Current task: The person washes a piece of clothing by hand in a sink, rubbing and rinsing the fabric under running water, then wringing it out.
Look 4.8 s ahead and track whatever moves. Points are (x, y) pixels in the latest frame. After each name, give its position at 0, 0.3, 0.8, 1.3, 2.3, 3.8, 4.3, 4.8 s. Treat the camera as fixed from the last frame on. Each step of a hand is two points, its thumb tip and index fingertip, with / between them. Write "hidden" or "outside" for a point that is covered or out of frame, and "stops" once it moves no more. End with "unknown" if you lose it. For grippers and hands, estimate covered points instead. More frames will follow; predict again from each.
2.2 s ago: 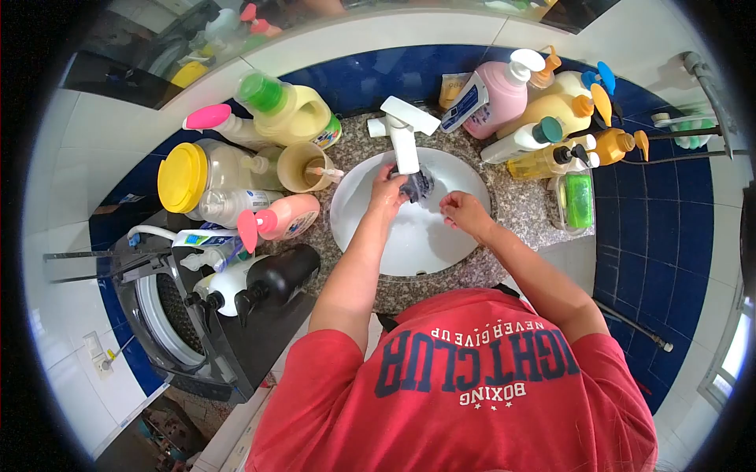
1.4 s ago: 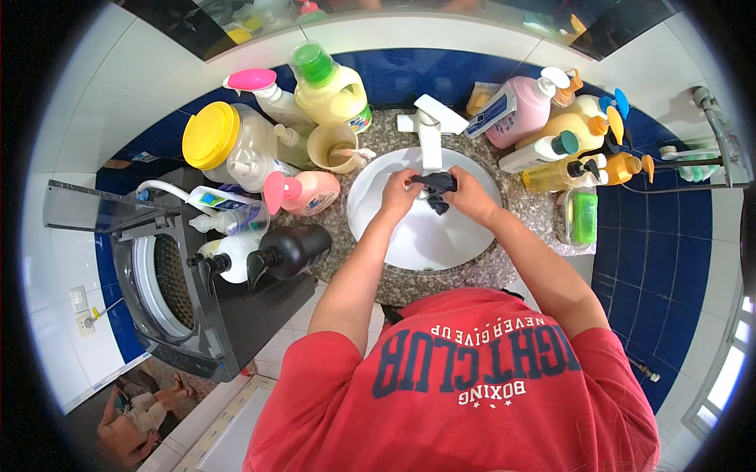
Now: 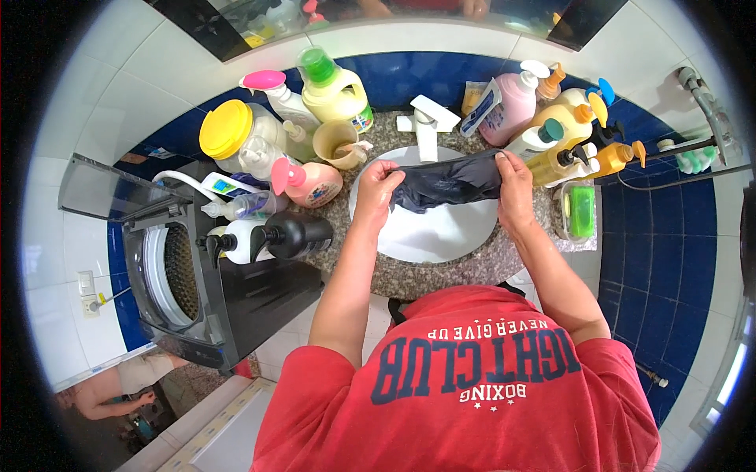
dark gray garment: (445, 184) (433, 192) (427, 194) (445, 197) (437, 185) (459, 189) (453, 188) (426, 199)
left hand: (401, 173)/(399, 167) (401, 183)/(394, 180) (410, 172)/(409, 175) (436, 190)/(437, 180) (379, 166)/(381, 165) (455, 227)/(444, 201) (476, 220)/(470, 211) (401, 193)/(386, 177)
right hand: (498, 156)/(489, 154) (465, 172)/(462, 176) (443, 171)/(438, 172) (440, 190)/(437, 181) (492, 173)/(487, 170) (440, 173)/(431, 173) (458, 175)/(448, 169) (442, 194)/(442, 197)

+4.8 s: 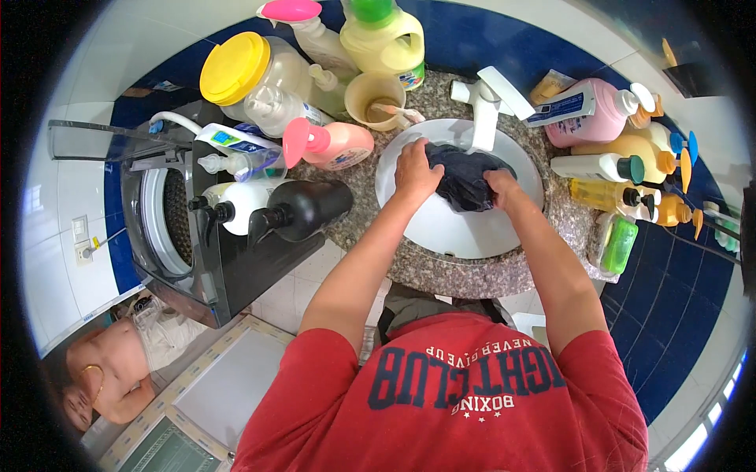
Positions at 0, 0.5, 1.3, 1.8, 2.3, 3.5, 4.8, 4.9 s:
dark gray garment: (464, 176) (467, 167) (484, 195) (457, 179) (467, 182) (490, 187) (461, 183) (460, 179)
left hand: (440, 165)/(427, 143) (471, 187)/(468, 182) (422, 161)/(429, 163) (440, 165)/(439, 169) (475, 155)/(473, 151) (461, 149)/(468, 154) (464, 152)/(472, 167) (459, 150)/(470, 161)
right hand: (481, 173)/(480, 176) (509, 160)/(505, 158) (547, 175)/(545, 179) (473, 171)/(474, 169) (485, 171)/(486, 177) (462, 156)/(461, 162) (482, 144)/(477, 150) (489, 149)/(482, 157)

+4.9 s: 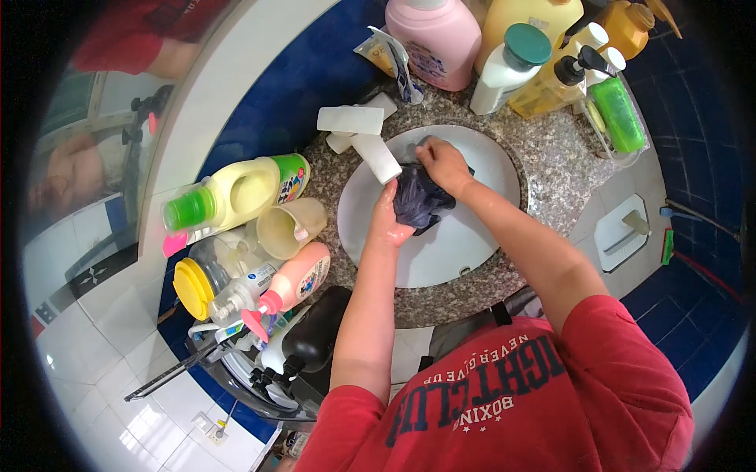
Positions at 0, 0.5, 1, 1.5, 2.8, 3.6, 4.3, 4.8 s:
dark gray garment: (421, 196) (417, 186) (441, 176) (445, 178) (434, 189) (451, 168) (409, 194) (408, 194)
left hand: (395, 177)/(415, 172) (387, 183)/(390, 182) (385, 166)/(395, 164) (399, 164)/(409, 163) (427, 184)/(422, 159) (416, 190)/(398, 175) (378, 227)/(355, 224) (371, 248)/(355, 239)
right hand: (418, 148)/(424, 155) (434, 142)/(428, 152) (395, 174)/(398, 177) (405, 163)/(407, 160) (433, 160)/(434, 160) (491, 131)/(489, 131) (424, 137)/(429, 139) (423, 134)/(422, 139)

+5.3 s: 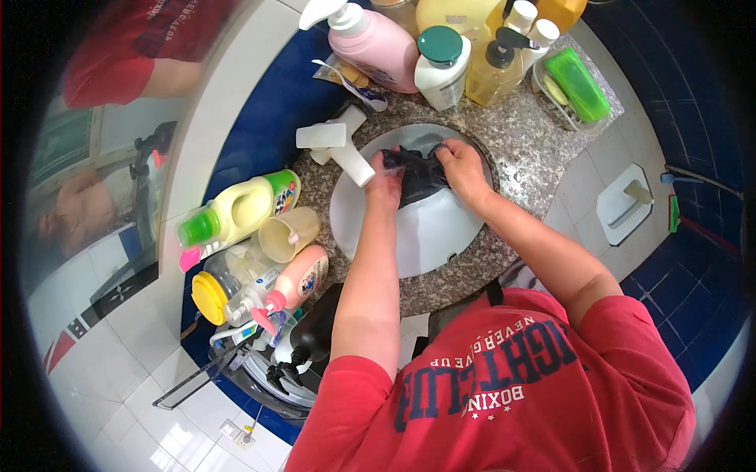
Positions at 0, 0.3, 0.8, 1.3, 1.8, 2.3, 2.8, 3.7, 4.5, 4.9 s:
dark gray garment: (419, 175) (391, 194) (387, 191) (393, 200) (387, 188) (385, 188) (380, 194) (384, 188) (387, 191) (391, 187)
left hand: (380, 154)/(386, 150) (347, 192)/(352, 188) (352, 198)/(349, 186) (392, 189)/(390, 191) (368, 186)/(372, 179) (352, 187)/(357, 180) (351, 187)/(358, 181) (359, 186)/(359, 174) (357, 190)/(365, 187) (348, 189)/(359, 187)
right hand: (440, 149)/(439, 153) (384, 164)/(385, 162) (411, 169)/(416, 168) (382, 178)/(377, 175) (402, 178)/(405, 174) (425, 195)/(426, 196) (413, 185)/(413, 182) (402, 210)/(399, 209) (396, 168)/(394, 168) (408, 146)/(403, 144)

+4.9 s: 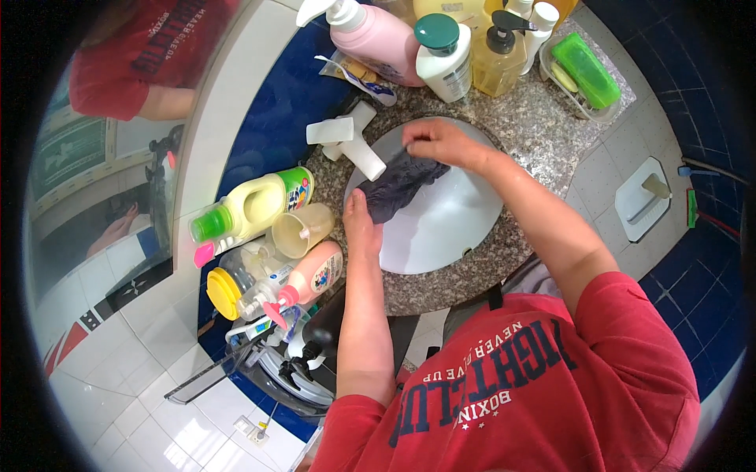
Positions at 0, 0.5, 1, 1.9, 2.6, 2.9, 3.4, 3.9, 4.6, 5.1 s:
dark gray garment: (399, 184) (411, 184) (401, 201) (413, 191) (417, 197) (411, 190) (423, 177) (405, 175) (406, 170) (408, 178)
left hand: (358, 188)/(368, 186) (383, 210)/(381, 204) (377, 210)/(378, 202) (406, 234)/(395, 230) (412, 249)/(406, 246) (389, 223)/(392, 220) (403, 163)/(400, 164) (375, 175)/(375, 170) (363, 192)/(361, 189) (382, 188)/(381, 191)
right hand: (413, 142)/(409, 140) (416, 155)/(419, 150) (394, 171)/(388, 164) (442, 187)/(447, 173) (430, 146)/(434, 143) (418, 128)/(418, 128) (435, 147)/(430, 131) (416, 154)/(418, 142) (429, 127)/(430, 128) (419, 112)/(425, 119)

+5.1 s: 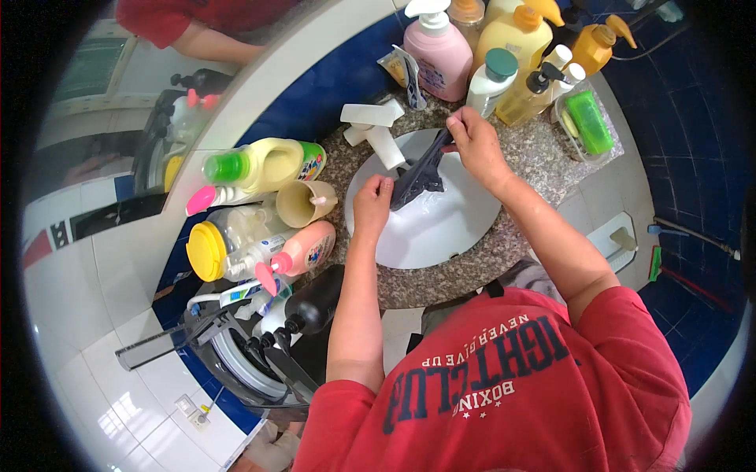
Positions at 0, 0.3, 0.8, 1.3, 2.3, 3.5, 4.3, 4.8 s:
dark gray garment: (421, 175) (407, 168) (416, 178) (412, 188) (410, 169) (425, 186) (414, 187) (410, 184)
left hand: (391, 179)/(387, 183) (364, 171)/(369, 179) (457, 193)/(452, 199) (391, 181)/(403, 177) (385, 213)/(383, 210) (405, 173)/(428, 178) (428, 189)/(431, 193) (411, 180)/(421, 186)
right hand: (450, 119)/(451, 127) (458, 103)/(457, 108) (440, 183)/(447, 190) (418, 211)/(417, 198) (417, 141)/(420, 140) (413, 156)/(414, 153) (387, 172)/(389, 175) (397, 154)/(389, 163)

